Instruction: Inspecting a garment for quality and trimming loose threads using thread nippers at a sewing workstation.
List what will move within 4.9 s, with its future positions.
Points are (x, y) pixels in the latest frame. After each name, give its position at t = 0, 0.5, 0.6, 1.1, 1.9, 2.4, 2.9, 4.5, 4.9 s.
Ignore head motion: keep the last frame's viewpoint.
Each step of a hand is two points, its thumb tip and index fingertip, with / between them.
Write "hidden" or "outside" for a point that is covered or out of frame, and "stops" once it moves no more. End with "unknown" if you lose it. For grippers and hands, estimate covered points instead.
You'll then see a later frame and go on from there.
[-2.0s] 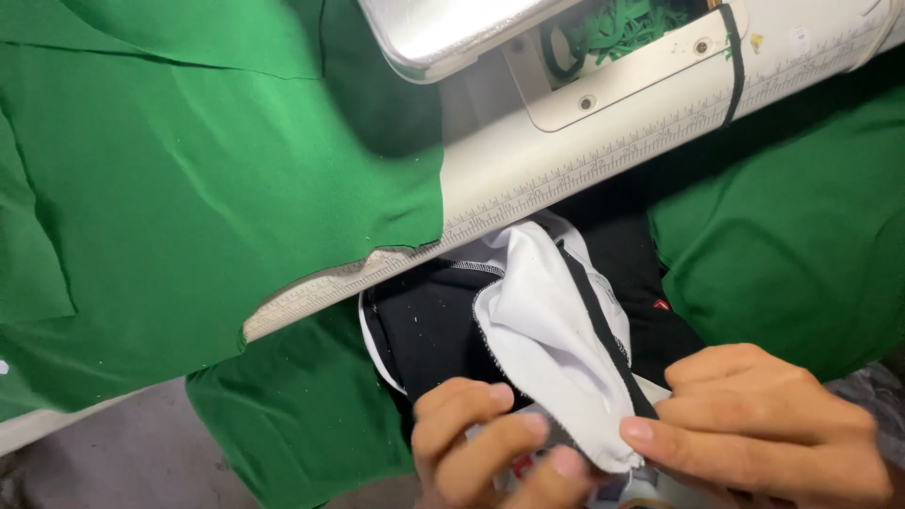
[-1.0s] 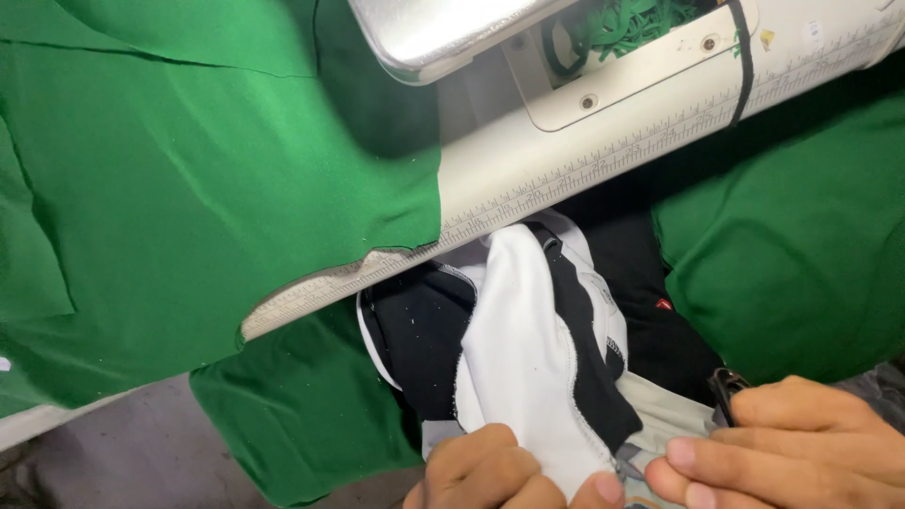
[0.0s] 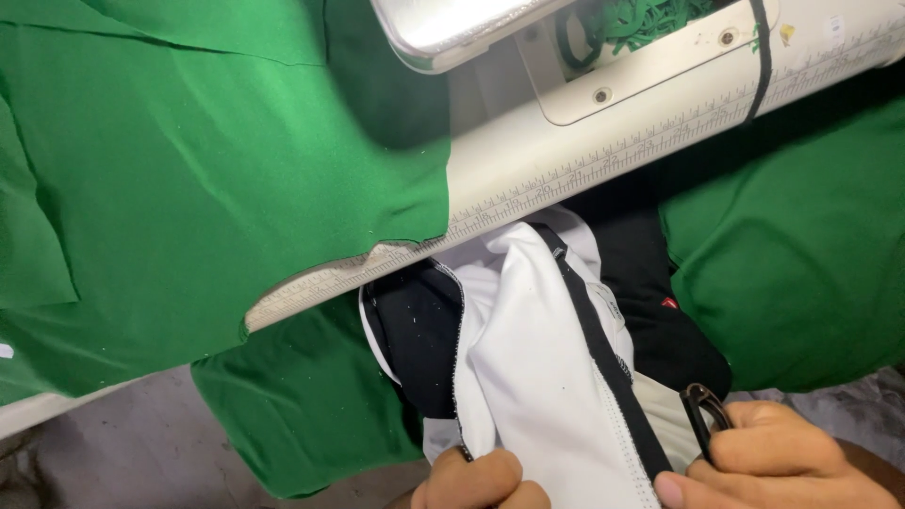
white and black garment: (530, 353) (536, 358) (537, 360) (537, 359) (537, 358) (538, 358) (541, 357) (544, 359) (519, 331)
black metal thread nippers: (704, 414) (691, 416) hidden hidden hidden hidden hidden (721, 411) (670, 419)
left hand: (495, 496)/(488, 501) (470, 499)/(485, 472) (499, 467)/(542, 469) (504, 489)/(534, 481) (493, 489)/(552, 480) (503, 490)/(544, 480) (490, 471)/(515, 448) (544, 484)/outside outside/(631, 496)
right hand: (732, 481)/(667, 463) (678, 489)/(635, 495) outside outside/(671, 508) outside outside outside (728, 482)/(705, 487) (686, 396)/(693, 419)

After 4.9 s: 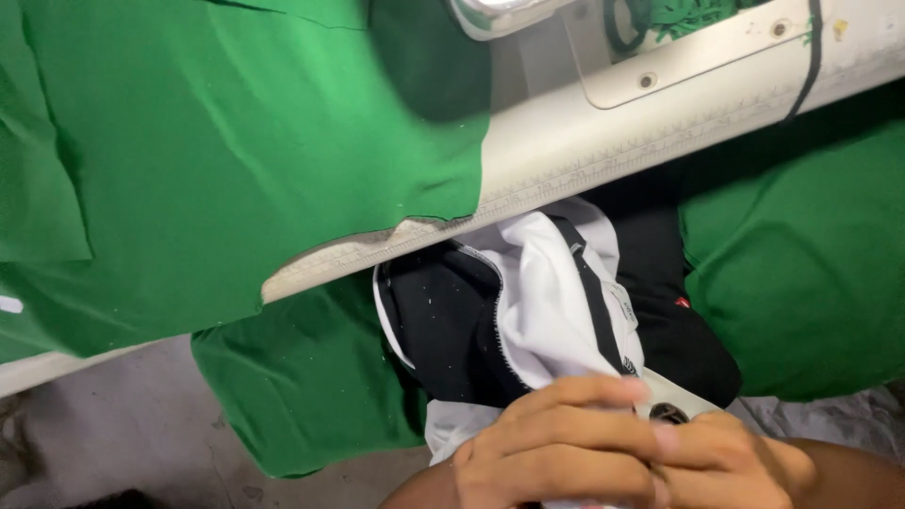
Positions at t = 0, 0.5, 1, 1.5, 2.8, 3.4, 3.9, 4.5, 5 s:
black metal thread nippers: (669, 416) hidden hidden hidden (710, 501) (713, 456) (715, 437) hidden hidden
left hand: (604, 507)/(644, 478) (580, 497)/outside (597, 499)/(612, 503) (595, 502)/outside (594, 461)/(622, 479) (589, 477)/(622, 489) (573, 472)/(618, 481) (579, 473)/(619, 488) (587, 471)/(619, 488)

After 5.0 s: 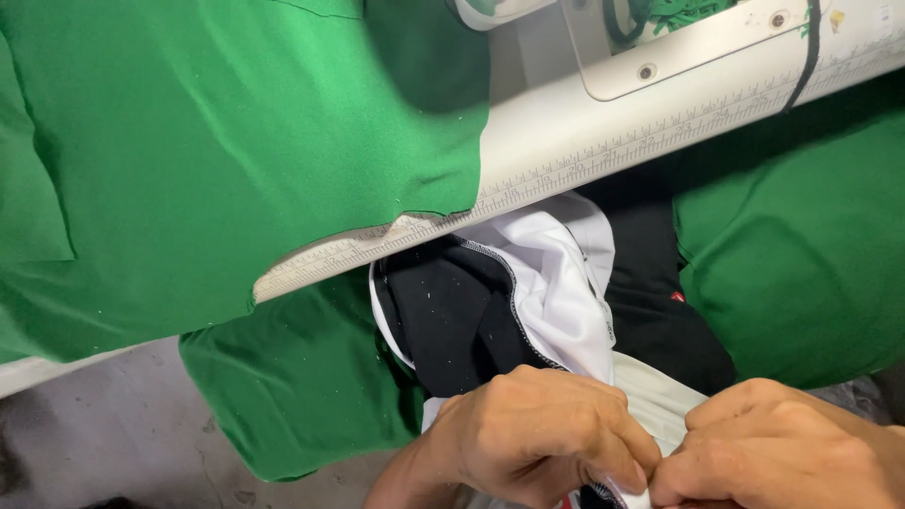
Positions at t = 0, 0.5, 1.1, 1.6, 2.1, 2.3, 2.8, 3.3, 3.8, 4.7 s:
left hand: (601, 470)/(632, 487) (605, 486)/(638, 481) (607, 436)/(640, 477) (609, 459)/(630, 461) (600, 473)/(618, 481) (600, 472)/(620, 480) (603, 460)/(622, 478) (604, 471)/(625, 485) (613, 469)/(624, 483) (617, 466)/(638, 441)
right hand: (691, 497)/(668, 500) (681, 497)/(663, 495) outside/(661, 474) (705, 489)/(677, 463) outside/(677, 500) (683, 504)/(667, 489) (681, 501)/(673, 493) (686, 500)/(671, 498) (689, 499)/(676, 489) (681, 486)/(670, 487)

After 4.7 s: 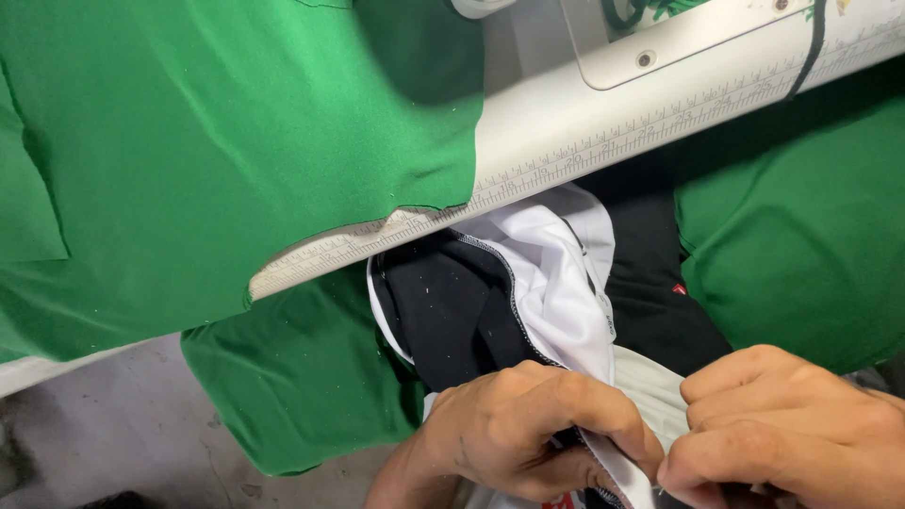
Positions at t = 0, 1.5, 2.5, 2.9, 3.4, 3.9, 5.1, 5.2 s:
white and black garment: (515, 305) (544, 288) (550, 288) (555, 287) (552, 292) stops
black metal thread nippers: hidden (779, 444) (822, 441) (845, 441) (800, 437) (764, 433) (804, 430) (810, 432)
left hand: (615, 463)/(636, 438) (650, 386)/(657, 374) (678, 418)/(681, 401) (664, 375)/(663, 366) (674, 393)/(669, 376) (665, 375)/(658, 367) (667, 415)/(668, 388) (669, 414)/(663, 386)
right hand: (678, 485)/(668, 484) (677, 397)/(694, 382) (754, 449)/(748, 443) (790, 470)/(778, 454) (704, 419)/(702, 390) (710, 413)/(694, 412) (747, 430)/(721, 431) (752, 437)/(725, 440)

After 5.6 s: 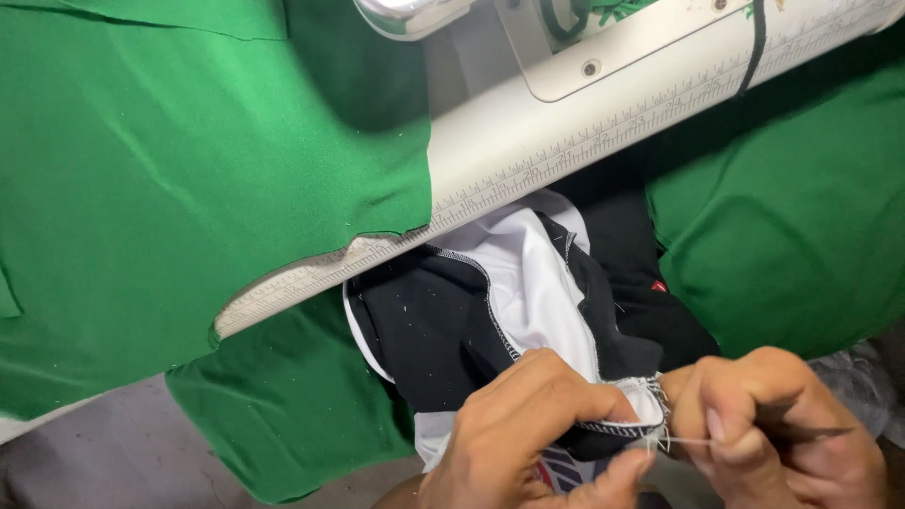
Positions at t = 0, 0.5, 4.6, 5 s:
white and black garment: (502, 314) (506, 310) (536, 308) (520, 293)
black metal thread nippers: (795, 426) (767, 422) (847, 323) (743, 420)
left hand: (640, 451)/(629, 413) (599, 429)/(601, 416) (354, 410)/(346, 367) (681, 414)/(644, 342)
right hand: (735, 445)/(730, 449) (714, 425)/(713, 440) (814, 337)/(885, 323) outside

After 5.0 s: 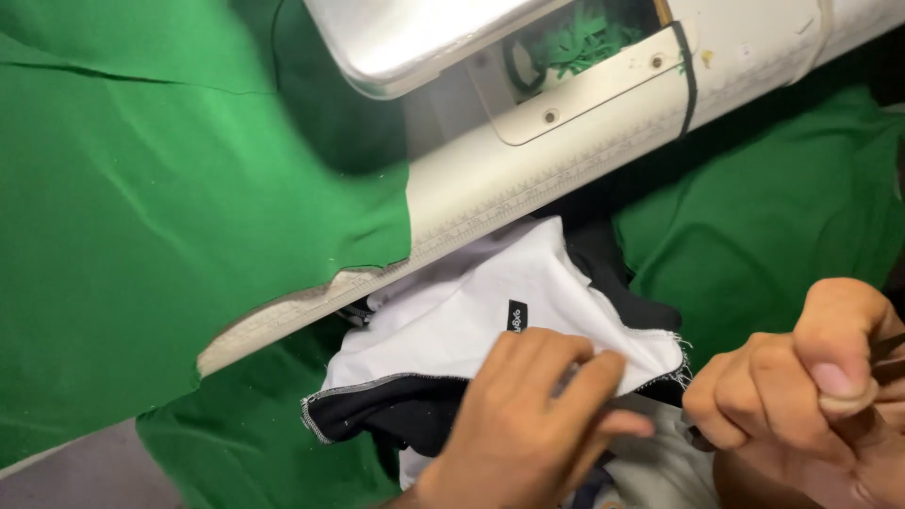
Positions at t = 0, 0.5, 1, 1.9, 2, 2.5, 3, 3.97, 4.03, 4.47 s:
white and black garment: (495, 325) (491, 322) (477, 318) (486, 330) (488, 331) (485, 335) (488, 325) (498, 328) (495, 329) (505, 331)
black metal thread nippers: (700, 436) (855, 347) (691, 413) (746, 394) (744, 384) (748, 407) (739, 443) (697, 348) (697, 342) (752, 321)
left hand: (645, 433)/(612, 367) (573, 380)/(580, 382) (556, 388)/(553, 370) (494, 392)/(513, 365) (506, 402)/(513, 392) (490, 396)/(488, 398) (627, 412)/(607, 386) (450, 396)/(444, 386) (442, 406)/(431, 397) (393, 443)/(389, 433)
right hand: (853, 404)/(842, 395) (795, 353)/(787, 358) (624, 393)/(639, 370) (658, 388)/(653, 382) (653, 379)/(652, 373) (668, 358)/(653, 351) (651, 398)/(633, 387) (600, 375)/(659, 353) (589, 350)/(655, 350) (667, 262)/(724, 322)

